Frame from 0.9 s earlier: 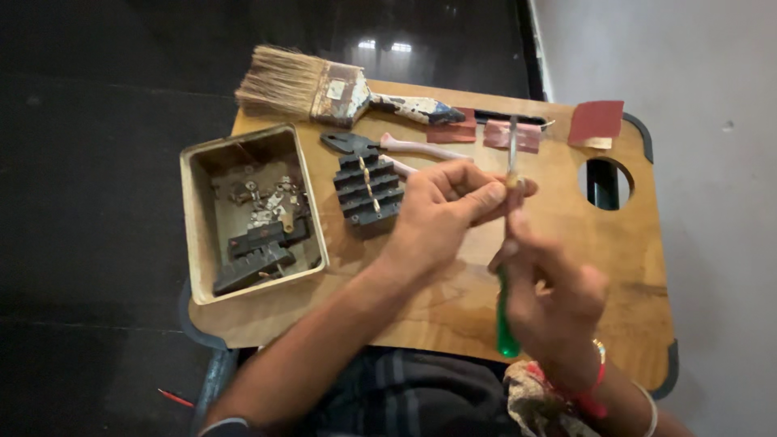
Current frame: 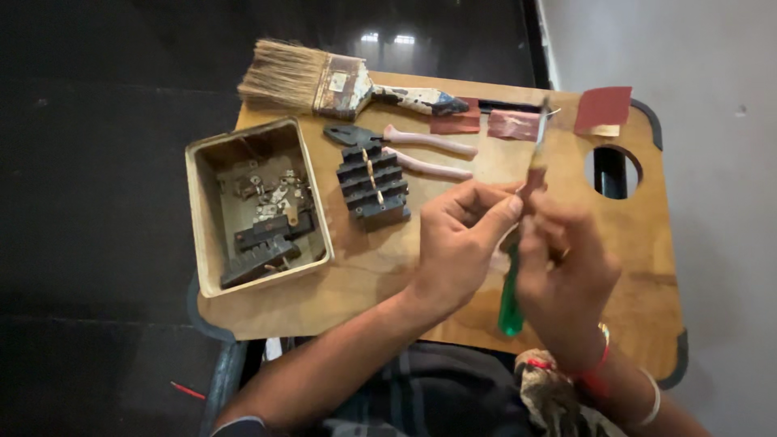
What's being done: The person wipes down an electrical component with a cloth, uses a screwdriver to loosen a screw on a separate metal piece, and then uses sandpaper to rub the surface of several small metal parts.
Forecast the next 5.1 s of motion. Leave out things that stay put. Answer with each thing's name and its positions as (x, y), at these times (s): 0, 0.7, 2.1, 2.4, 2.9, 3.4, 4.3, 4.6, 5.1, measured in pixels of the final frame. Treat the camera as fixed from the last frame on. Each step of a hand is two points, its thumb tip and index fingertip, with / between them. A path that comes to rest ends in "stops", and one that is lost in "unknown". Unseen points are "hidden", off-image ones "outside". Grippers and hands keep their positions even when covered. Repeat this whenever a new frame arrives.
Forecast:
green-handled screwdriver wrapped with sandpaper: (526, 218) (527, 234) (535, 204) (542, 206) (543, 201) (532, 216) (525, 224) (574, 208) (531, 252)
small metal contact piece: hidden hidden hidden hidden hidden hidden hidden (518, 206) (513, 226)
left hand: (513, 201)/(520, 210) (513, 204)/(523, 205) (518, 201)/(523, 204) (527, 204)/(532, 204) (522, 197)/(528, 204) (512, 188)/(517, 195) (512, 193)/(516, 201) (499, 211)/(509, 215) (503, 232)/(505, 233)
right hand: (534, 219)/(541, 202) (538, 227)/(539, 210) (531, 206)/(535, 183) (537, 204)/(543, 181) (541, 201)/(541, 178) (540, 211)/(538, 186) (526, 222)/(533, 201) (580, 184)/(564, 169) (536, 261)/(532, 234)

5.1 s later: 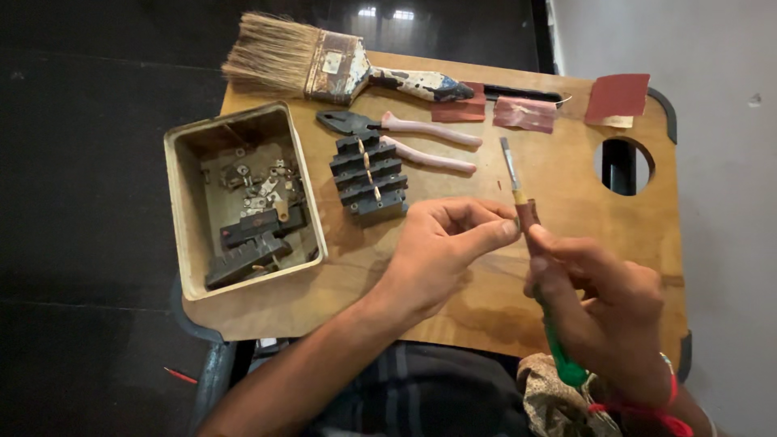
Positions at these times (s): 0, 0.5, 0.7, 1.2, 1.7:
green-handled screwdriver wrapped with sandpaper: (537, 252) (517, 232) (520, 230) (511, 239) (512, 231)
left hand: (506, 230)/(509, 231) (502, 218)/(507, 217) (505, 223)/(509, 219) (496, 201)/(501, 204) (500, 204)/(507, 201)
right hand: (541, 262)/(538, 233) (515, 243)/(511, 217) (519, 240)/(517, 213) (516, 244)/(514, 216) (524, 225)/(524, 202)

